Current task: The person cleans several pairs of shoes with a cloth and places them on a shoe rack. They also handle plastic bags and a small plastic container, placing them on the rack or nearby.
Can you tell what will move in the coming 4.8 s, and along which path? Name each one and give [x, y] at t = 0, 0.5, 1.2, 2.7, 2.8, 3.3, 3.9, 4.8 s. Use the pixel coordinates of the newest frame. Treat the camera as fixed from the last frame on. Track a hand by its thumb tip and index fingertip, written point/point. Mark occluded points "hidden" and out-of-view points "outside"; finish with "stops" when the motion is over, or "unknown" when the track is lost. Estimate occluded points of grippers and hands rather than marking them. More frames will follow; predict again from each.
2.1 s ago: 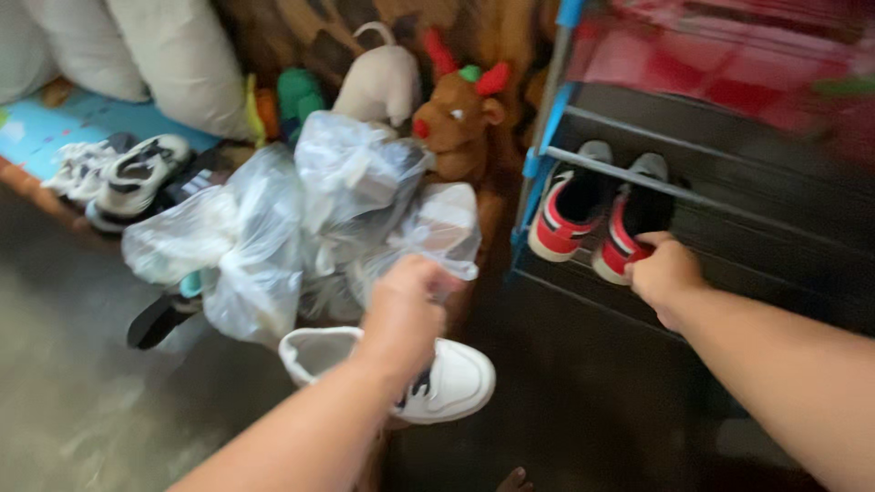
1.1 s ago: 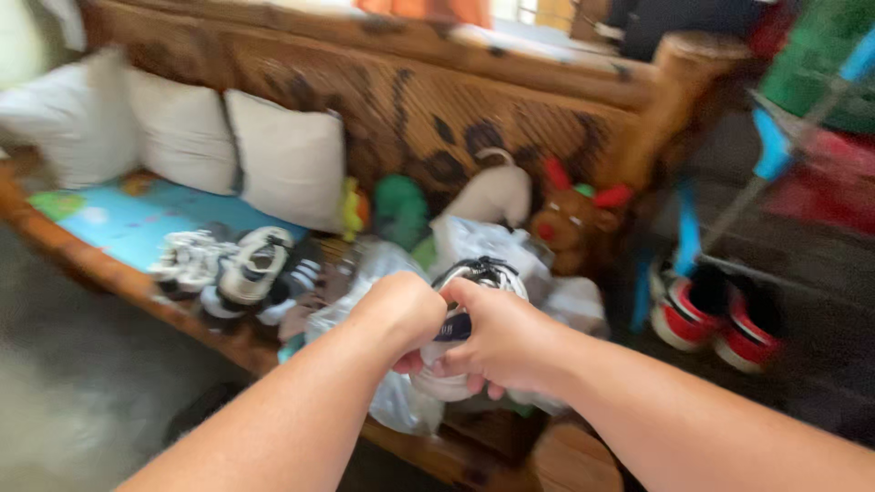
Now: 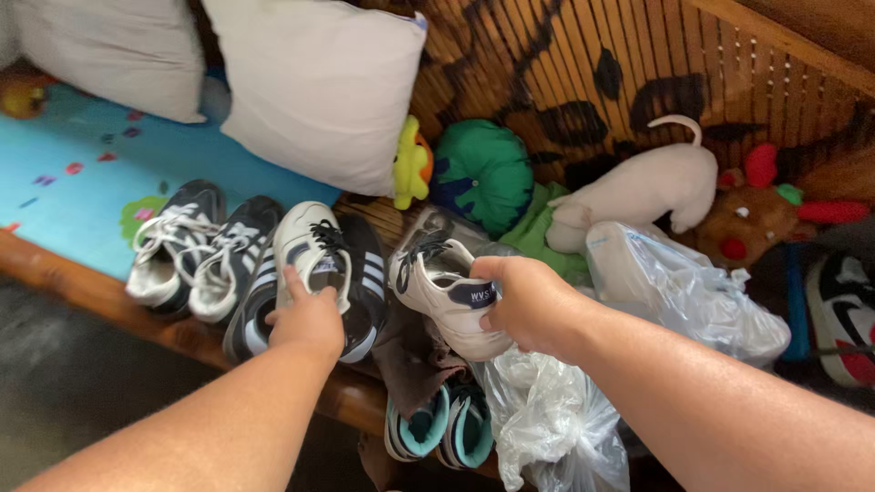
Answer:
white sneaker with navy heel tab and black laces: [448, 294] [486, 257] [836, 365] [860, 408] [857, 407] outside outside hidden
white sneaker with navy heel tab and black laces: [312, 260] [361, 264] outside outside outside outside outside outside
left hand: [323, 323]/[332, 295] [387, 296]/[355, 242] outside outside outside outside outside [801, 474]/[793, 441]
right hand: [481, 323]/[470, 281] [555, 317]/[551, 281] outside outside outside outside outside outside

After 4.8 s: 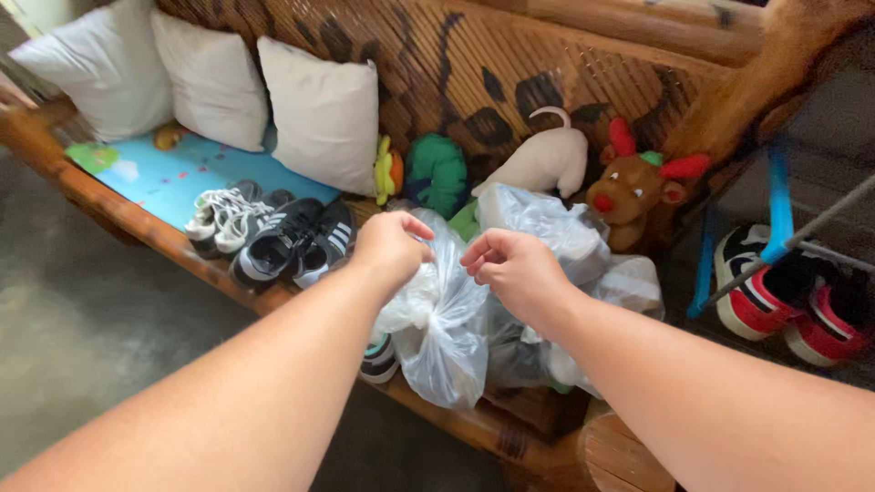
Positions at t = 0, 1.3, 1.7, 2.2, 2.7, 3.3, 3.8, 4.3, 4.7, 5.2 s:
knotted clear plastic bag of dark shoes: [437, 314] [404, 270] [381, 247] [309, 172] [340, 156] stops
teal, black and white high-top sneaker: hidden hidden [282, 259] [282, 259] [264, 256] [297, 271] [317, 297] outside outside outside
teal, black and white high-top sneaker: [379, 358] [379, 358] [379, 358] [379, 358] [379, 358] [373, 331] [453, 385] outside outside outside
left hand: [430, 261]/[427, 242] [392, 234]/[405, 250] [360, 188]/[362, 182] [301, 148]/[301, 145] [291, 283]/[302, 275] [318, 318]/[323, 321] [387, 308]/[392, 295] [719, 457]/[728, 419] outside outside
right hand: [482, 274]/[468, 268] [384, 266]/[394, 271] [359, 173]/[357, 162] [366, 235]/[375, 221] [314, 355]/[323, 338] [334, 318]/[344, 317] [426, 359]/[468, 345] outside outside outside

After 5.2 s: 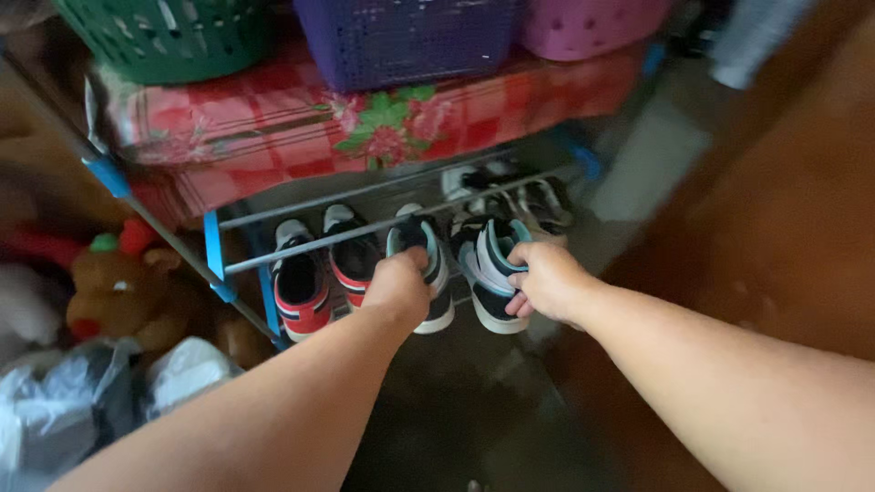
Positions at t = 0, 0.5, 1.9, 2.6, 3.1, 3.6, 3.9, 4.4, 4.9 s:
teal, black and white high-top sneaker: [421, 271] [412, 215] [400, 206] stops
teal, black and white high-top sneaker: [492, 271] [464, 213] [477, 238] stops
left hand: [432, 286]/[426, 269] [423, 250]/[423, 235] outside unknown
right hand: [512, 278]/[504, 268] [475, 235]/[462, 227] outside outside outside outside outside unknown

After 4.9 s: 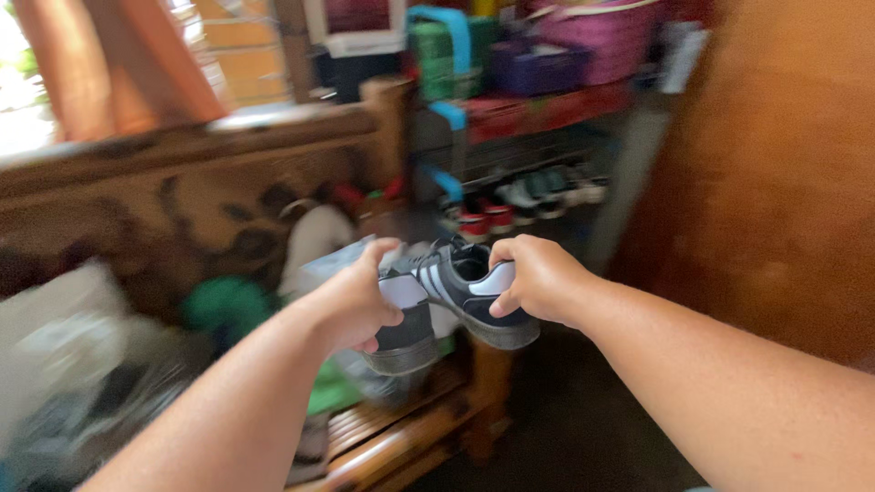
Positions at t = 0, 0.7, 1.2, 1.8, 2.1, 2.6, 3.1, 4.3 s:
black sneaker with white stripes and black laces: [401, 312] [561, 197] [534, 163] [564, 142] [565, 144] [551, 158] [551, 118] [551, 118]
black sneaker with white stripes and black laces: [476, 291] [637, 189] [586, 156] [592, 138] [589, 141] [576, 141] [580, 109] [580, 109]
left hand: [396, 316]/[395, 263] [572, 213]/[576, 185] [538, 178]/[543, 158] [565, 158]/[568, 145] [562, 161]/[564, 149] [541, 174]/[536, 167] [531, 176]/[527, 165] [152, 439]/[160, 420]
right hand: [496, 318]/[495, 278] [655, 217]/[665, 200] [595, 176]/[601, 164] [599, 157]/[600, 145] [588, 159]/[588, 146] [571, 159]/[566, 148] [547, 161]/[538, 148] [229, 367]/[213, 372]

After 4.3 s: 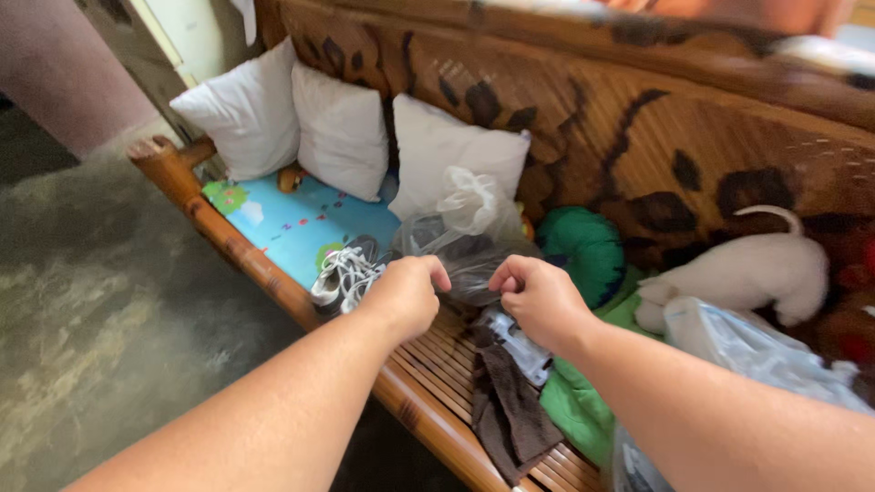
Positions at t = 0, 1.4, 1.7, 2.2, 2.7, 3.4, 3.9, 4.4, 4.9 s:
dark grey striped sneaker with white laces: [339, 275] [331, 274] [328, 280] [325, 289] outside hidden hidden outside outside
dark grey striped sneaker with white laces: [366, 282] [351, 284] [327, 272] [356, 289] outside hidden hidden hidden outside
left hand: [424, 301]/[441, 291] [316, 327]/[329, 330] [328, 311]/[338, 314] [345, 286]/[363, 267] [627, 476]/[613, 424] unknown
right hand: [508, 302]/[496, 294] [347, 350]/[350, 343] [338, 313]/[350, 293] [391, 320]/[414, 284] outside unknown

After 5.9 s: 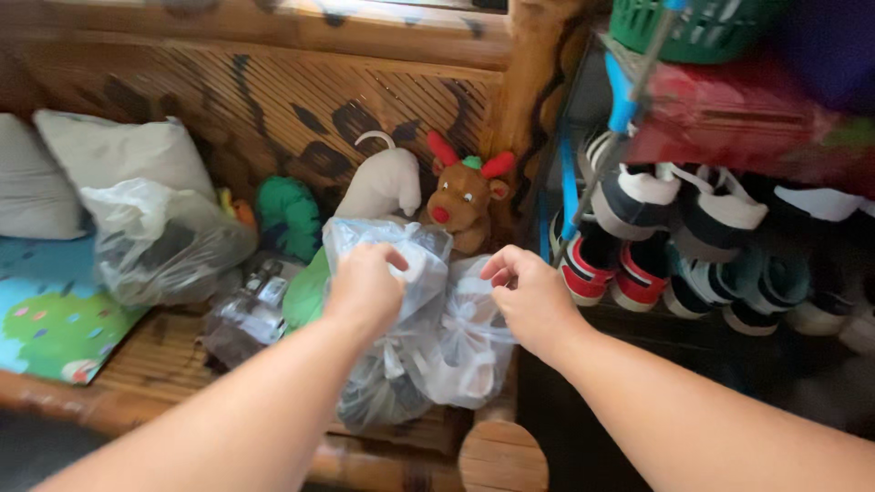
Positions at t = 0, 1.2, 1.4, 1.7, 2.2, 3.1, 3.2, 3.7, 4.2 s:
knotted plastic bag of white shoes: [390, 271] [373, 269] [366, 269] [359, 271] [387, 259] [356, 339] [345, 332] [378, 314] [466, 352]
left hand: [398, 279]/[402, 266] [367, 205]/[359, 187] [364, 194]/[351, 175] [379, 185]/[365, 176] [362, 196]/[359, 187] [351, 216]/[360, 233] [346, 202]/[356, 220] [366, 212]/[376, 230] [438, 243]/[445, 261]
right hand: [502, 291]/[491, 277] [397, 231]/[419, 178] [395, 201]/[394, 172] [389, 197]/[396, 204] [433, 153]/[433, 172] [406, 370]/[381, 264] [402, 375]/[373, 253] [428, 309]/[450, 249] [560, 345]/[564, 296]

